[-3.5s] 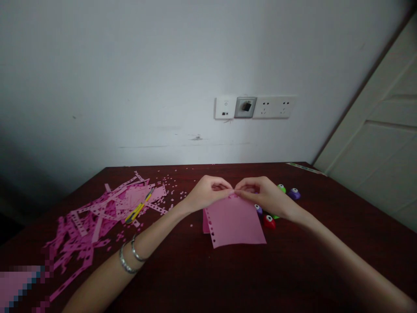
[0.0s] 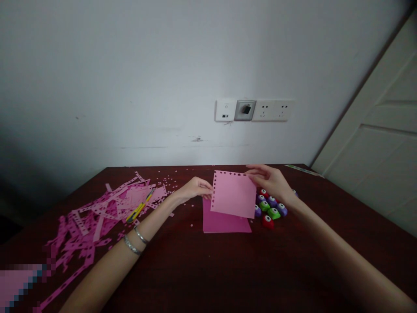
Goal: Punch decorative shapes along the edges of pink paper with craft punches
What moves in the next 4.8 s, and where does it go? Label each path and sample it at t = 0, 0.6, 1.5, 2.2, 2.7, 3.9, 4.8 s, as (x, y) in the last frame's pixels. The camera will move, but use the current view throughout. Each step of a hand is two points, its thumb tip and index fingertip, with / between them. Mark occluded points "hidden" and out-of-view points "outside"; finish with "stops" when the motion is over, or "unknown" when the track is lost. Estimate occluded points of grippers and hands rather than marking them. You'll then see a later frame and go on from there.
light pink paper with punched edges: (233, 194) (228, 199) (220, 216) (221, 220) stops
red craft punch: hidden hidden hidden (249, 197) (249, 197) (249, 197) (248, 180)
red craft punch: hidden hidden hidden hidden (276, 197) (276, 197) (282, 184)
left hand: (213, 193)/(214, 193) (210, 193)/(211, 193) (198, 192)/(199, 195) (229, 201)/(229, 199) (258, 216)/(252, 211) (262, 216)/(249, 211) (246, 180)/(249, 180)
right hand: (249, 176)/(246, 168) (246, 196)/(245, 192) (235, 206)/(230, 199) (281, 217)/(276, 207) (270, 224)/(271, 223) (276, 219)/(273, 214) (286, 186)/(279, 182)

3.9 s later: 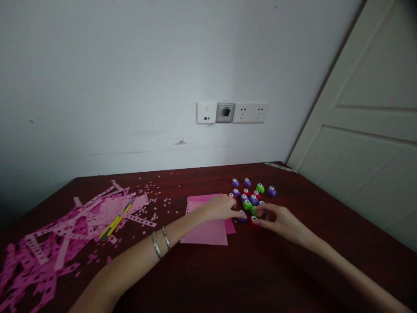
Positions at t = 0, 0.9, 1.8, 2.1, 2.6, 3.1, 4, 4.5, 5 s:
bunch of colorful craft punches: (251, 197) (251, 197) (251, 197) (251, 197) (251, 197) (251, 197) (248, 192) (230, 180) (211, 174)
red craft punch: (233, 197) (230, 181) (228, 186) (227, 187) (227, 188) hidden hidden hidden hidden
red craft punch: (257, 196) (261, 183) (260, 194) (260, 194) (260, 195) hidden hidden hidden hidden
purple craft punch: (236, 193) (236, 193) (236, 193) (236, 192) (234, 177) (236, 189) hidden hidden hidden
red craft punch: (246, 193) (246, 193) (246, 193) (246, 190) (256, 181) (246, 189) hidden hidden hidden
left hand: (244, 216)/(234, 212) (229, 181)/(232, 181) (234, 189)/(234, 185) (239, 194)/(232, 193) (230, 173)/(236, 177) (238, 191)/(233, 189) (248, 205)/(232, 175) (229, 195)/(228, 174) (210, 185)/(209, 167)
right hand: (257, 217)/(255, 213) (265, 184)/(259, 181) (255, 189)/(253, 188) (246, 192)/(244, 193) (259, 178)/(249, 178) (246, 188)/(245, 184) (254, 208)/(257, 175) (234, 193)/(236, 166) (215, 186)/(217, 161)

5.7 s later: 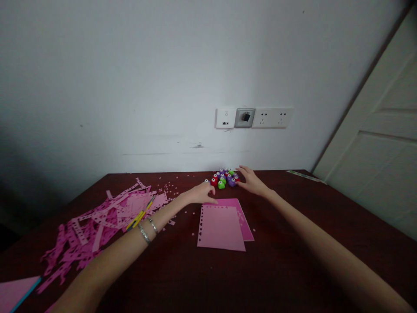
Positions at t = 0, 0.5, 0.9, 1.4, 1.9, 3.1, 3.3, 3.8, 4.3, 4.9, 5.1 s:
light pink paper with punched edges: (220, 227) (222, 229) (241, 224) (304, 264) (305, 266) (305, 266) (303, 261) (303, 259) (299, 258) (240, 231) (232, 227)
dark pink paper sheet: (241, 217) (241, 217) (241, 217) (226, 220) (226, 219) (120, 183) (151, 185) (219, 218) (221, 220) (208, 226) (207, 229)
left hand: (218, 202)/(215, 197) (213, 216)/(212, 208) (216, 190)/(213, 194) (218, 210)/(218, 200) (217, 213)/(212, 205) (121, 169)/(122, 163) (146, 171)/(145, 169) (212, 208)/(208, 204) (212, 210)/(209, 207) (220, 200)/(216, 202) (220, 205)/(217, 206)
right hand: (236, 182)/(235, 169) (229, 213)/(220, 203) (256, 205)/(256, 206) (305, 237)/(304, 236) (251, 222)/(251, 218) (267, 215)/(267, 214) (283, 229)/(276, 215) (291, 235)/(291, 226) (294, 235)/(288, 226) (232, 208)/(232, 206) (226, 208)/(224, 203)

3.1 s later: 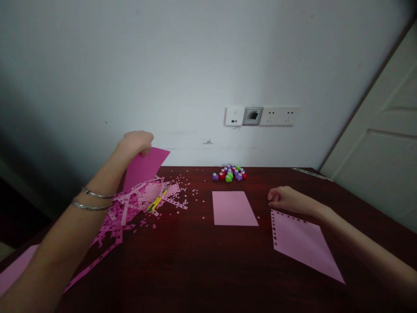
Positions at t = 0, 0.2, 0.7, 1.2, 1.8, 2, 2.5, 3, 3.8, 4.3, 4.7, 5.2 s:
light pink paper with punched edges: (303, 243) (303, 242) (303, 242) (299, 241) (246, 213) (238, 212) (241, 215) (241, 212) (244, 190) (242, 193) (241, 197) (237, 209)
dark pink paper sheet: (145, 169) (170, 171) (227, 205) (228, 208) (216, 212) (215, 214) (215, 214) (215, 212) (223, 182) (222, 181) (222, 182) (219, 215)
plain light pink paper sheet: (233, 209) (233, 209) (233, 209) (233, 209) (233, 209) (233, 209) hidden hidden hidden (250, 171) hidden hidden
left hand: (145, 158)/(145, 153) (165, 160)/(164, 159) (220, 196)/(217, 193) (220, 199)/(217, 197) (227, 189)/(224, 192) (227, 194)/(224, 195) (227, 207)/(226, 199) (227, 197)/(225, 193) (234, 192)/(230, 178) (232, 187)/(228, 179) (225, 188)/(226, 187) (223, 204)/(218, 187)
right hand: (271, 203)/(271, 203) (286, 216)/(279, 205) (293, 222)/(294, 216) (296, 223)/(291, 216) (239, 195)/(239, 194) (233, 196)/(231, 193) (244, 206)/(237, 190) (242, 198)/(239, 184) (246, 193)/(245, 186) (254, 196)/(251, 187) (251, 196)/(250, 185) (245, 206)/(244, 189)

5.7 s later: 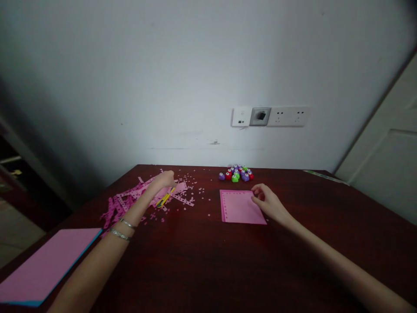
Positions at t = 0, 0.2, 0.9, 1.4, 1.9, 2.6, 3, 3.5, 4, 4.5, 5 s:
light pink paper with punched edges: (242, 208) (242, 208) (242, 208) (242, 208) (243, 207) (242, 205) (234, 216) (254, 262) (255, 264) (253, 260) (252, 259)
yellow utility knife: (166, 198) (165, 200) (199, 184) (232, 169) (273, 192) (290, 200) (304, 206) (294, 222) (286, 252) (270, 236) (267, 234)
right hand: (254, 198)/(252, 192) (251, 199)/(248, 194) (248, 200)/(244, 195) (241, 184)/(233, 184) (270, 190)/(265, 191) (286, 199)/(279, 198) (299, 203)/(291, 199) (293, 231)/(289, 214) (287, 259)/(277, 245) (278, 252)/(266, 235) (280, 254)/(265, 233)

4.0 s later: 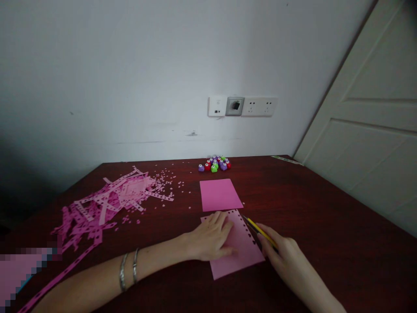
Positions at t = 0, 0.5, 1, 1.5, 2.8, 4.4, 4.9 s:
yellow utility knife: (259, 230) (247, 219) (244, 217) (244, 218) (245, 226) hidden hidden
left hand: (237, 253)/(233, 225) (232, 253)/(236, 221) (234, 256)/(236, 219) (234, 258)/(237, 217) stops
right hand: (260, 236)/(252, 225) (253, 231)/(243, 218) (255, 232)/(242, 217) (255, 234)/(243, 218) (260, 251)/(246, 231) unknown

